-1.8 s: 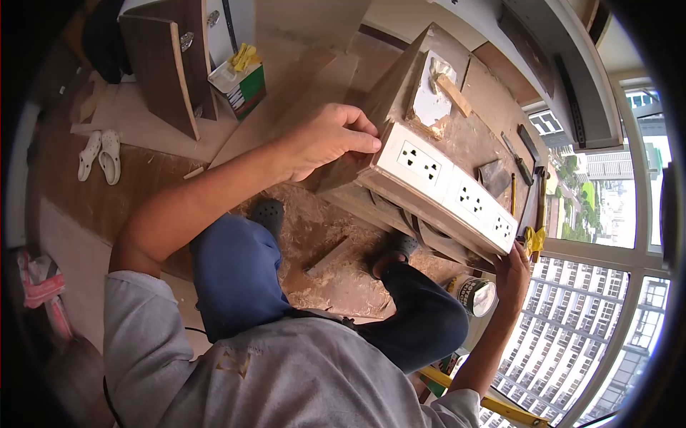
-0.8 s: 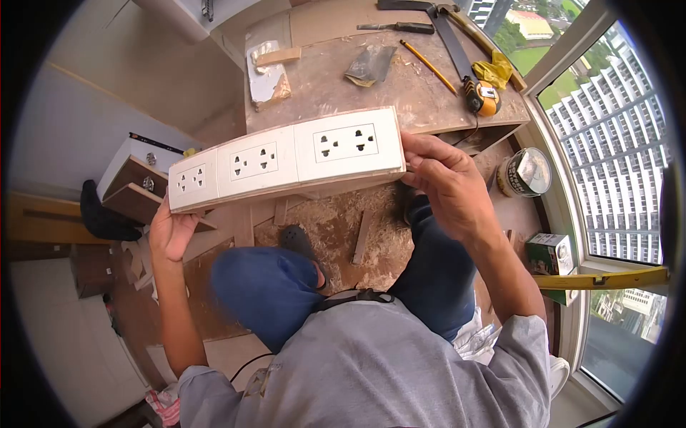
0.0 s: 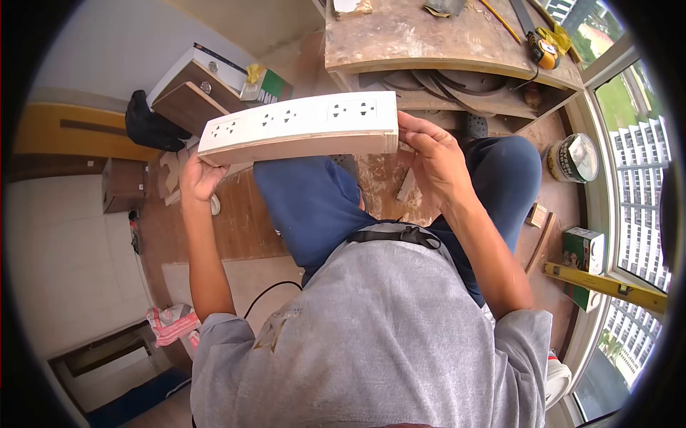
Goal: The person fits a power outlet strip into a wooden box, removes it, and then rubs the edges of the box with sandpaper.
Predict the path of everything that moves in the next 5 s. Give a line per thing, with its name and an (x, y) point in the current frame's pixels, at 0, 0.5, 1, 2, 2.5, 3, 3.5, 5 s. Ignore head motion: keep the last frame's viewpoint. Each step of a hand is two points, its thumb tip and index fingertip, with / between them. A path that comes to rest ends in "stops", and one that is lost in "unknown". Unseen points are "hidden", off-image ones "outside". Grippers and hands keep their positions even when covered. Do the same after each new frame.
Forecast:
wooden box with white power outlet strip: (292, 128) (300, 89) (312, 48) (333, 39) (353, 22) (365, 8) (365, 0) (395, 12)
left hand: (204, 139)/(214, 132) (207, 115)/(219, 107) (208, 82)/(218, 74) (212, 67)/(225, 61) (231, 44)/(246, 40) (239, 26)/(252, 26) (228, 3)/(247, 10) (297, 19)/(301, 11)
right hand: (408, 132)/(393, 115) (425, 74)/(408, 53) (448, 56)/(424, 22) (478, 31)/(461, 9) outside/(493, 2) outside outside (491, 15)/(497, 13)

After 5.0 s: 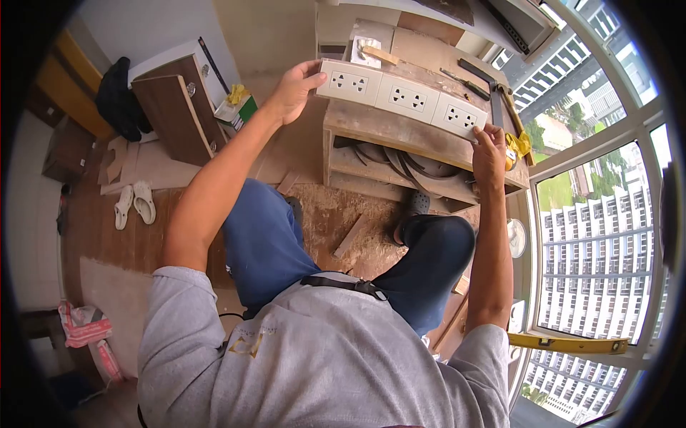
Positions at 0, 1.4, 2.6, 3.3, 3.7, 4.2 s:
wooden box with white power outlet strip: (406, 100) (401, 113) stops
left hand: (325, 70)/(328, 63) (328, 80)/(330, 83) (378, 110)/(386, 85) (377, 110)/(385, 87) (378, 111)/(387, 88) (336, 60)/(326, 53)
right hand: (479, 125)/(483, 123) (472, 127)/(472, 129) (469, 127)/(471, 131) (428, 120)/(428, 100) (430, 120)/(427, 100) (487, 123)/(486, 125)

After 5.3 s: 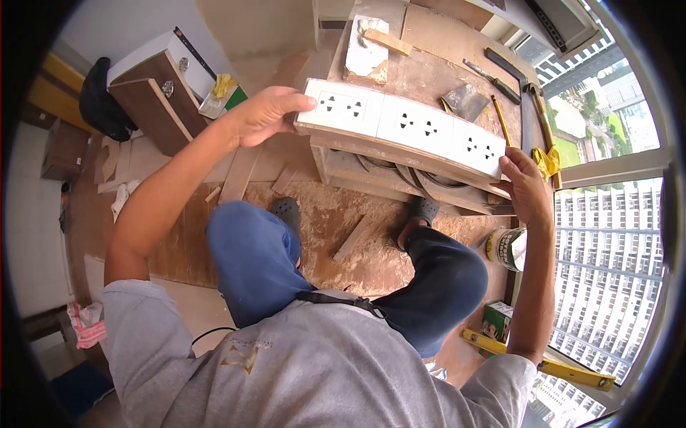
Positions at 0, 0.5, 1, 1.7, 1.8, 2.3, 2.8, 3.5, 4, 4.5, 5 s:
left hand: (317, 99)/(325, 103) (310, 106)/(318, 101) (316, 91)/(324, 101) (370, 127)/(388, 88) (370, 126)/(388, 86) (296, 66)/(296, 68) (376, 136)/(381, 89) (374, 129)/(382, 88) (376, 137)/(387, 82) (453, 149)/(460, 118) (451, 149)/(457, 118)

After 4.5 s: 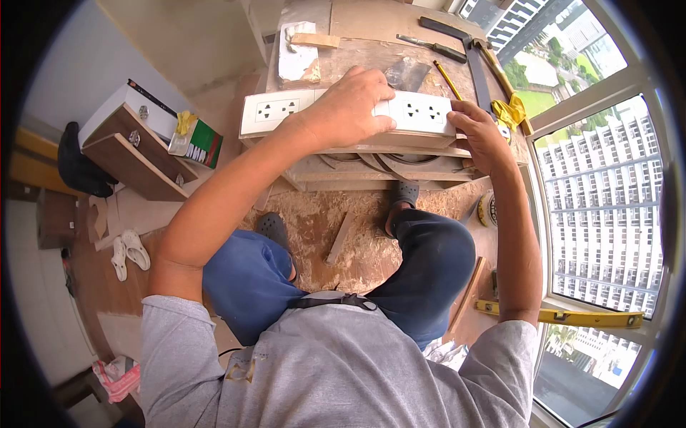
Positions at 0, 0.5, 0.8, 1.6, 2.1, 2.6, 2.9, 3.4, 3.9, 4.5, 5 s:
wooden box with white power outlet strip: (352, 116) (352, 116) (349, 115) (344, 119) (346, 121) (351, 131) (352, 129) (309, 78) (257, 60) (293, 79) (344, 117)
left hand: (392, 123)/(393, 91) (391, 123)/(391, 91) (274, 58)/(260, 43) (254, 106)/(262, 113) (254, 113)/(263, 115) (252, 135)/(253, 114) (252, 131)/(253, 112) (191, 95)/(205, 73) (142, 100)/(164, 79) (164, 106)/(186, 86) (249, 102)/(261, 105)
right hand: (451, 109)/(445, 103) (450, 105)/(445, 101) (449, 100)/(443, 99) (437, 103)/(435, 104) (442, 114)/(438, 110) (446, 135)/(453, 110) (446, 132)/(451, 109) (436, 70)/(442, 43) (405, 32)/(405, 15) (435, 65)/(433, 48) (435, 102)/(436, 102)

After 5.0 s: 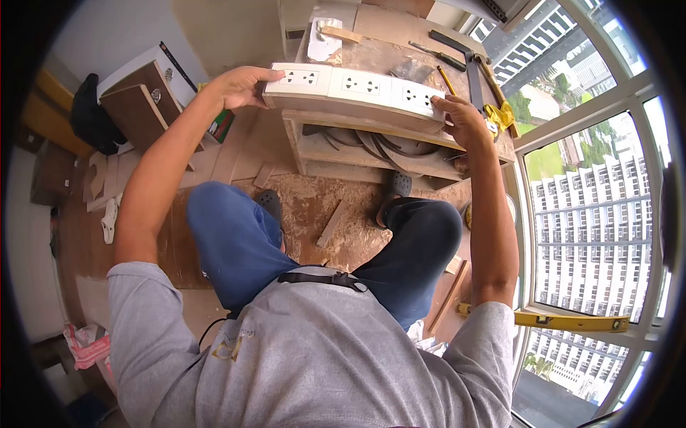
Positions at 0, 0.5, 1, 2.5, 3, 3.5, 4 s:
left hand: (283, 67)/(288, 76) (299, 53)/(280, 33) (387, 104)/(390, 73) (361, 97)/(367, 68) (361, 97)/(368, 68) (275, 50)/(256, 40) (326, 93)/(328, 60)
right hand: (434, 92)/(435, 95) (434, 93)/(431, 98) (411, 102)/(414, 73) (414, 105)/(418, 78) (412, 107)/(416, 78) (450, 91)/(447, 92) (405, 97)/(409, 69)

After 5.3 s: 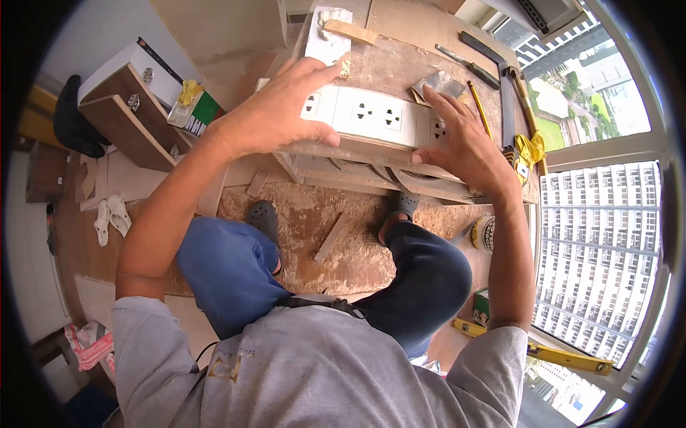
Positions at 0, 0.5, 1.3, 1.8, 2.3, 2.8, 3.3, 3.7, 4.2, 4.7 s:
wooden box with white power outlet strip: (371, 121) (372, 119) (369, 124) (367, 124) (370, 126) (371, 123) (371, 136) (369, 138) (372, 139) (377, 136)
left hand: (331, 135)/(336, 76) (296, 123)/(303, 79) (229, 51)/(235, 49) (257, 97)/(266, 102) (266, 91)/(273, 103) (264, 97)/(270, 99) (258, 121)/(262, 97) (259, 124)/(262, 96) (254, 127)/(258, 100) (253, 127)/(260, 99)
right hand: (416, 151)/(427, 93) (425, 152)/(432, 103) (476, 123)/(486, 101) (477, 136)/(471, 132) (474, 137)/(465, 136) (476, 141)/(469, 141) (478, 164)/(477, 152) (476, 167)/(477, 154) (476, 170)/(476, 159) (480, 167)/(472, 157)

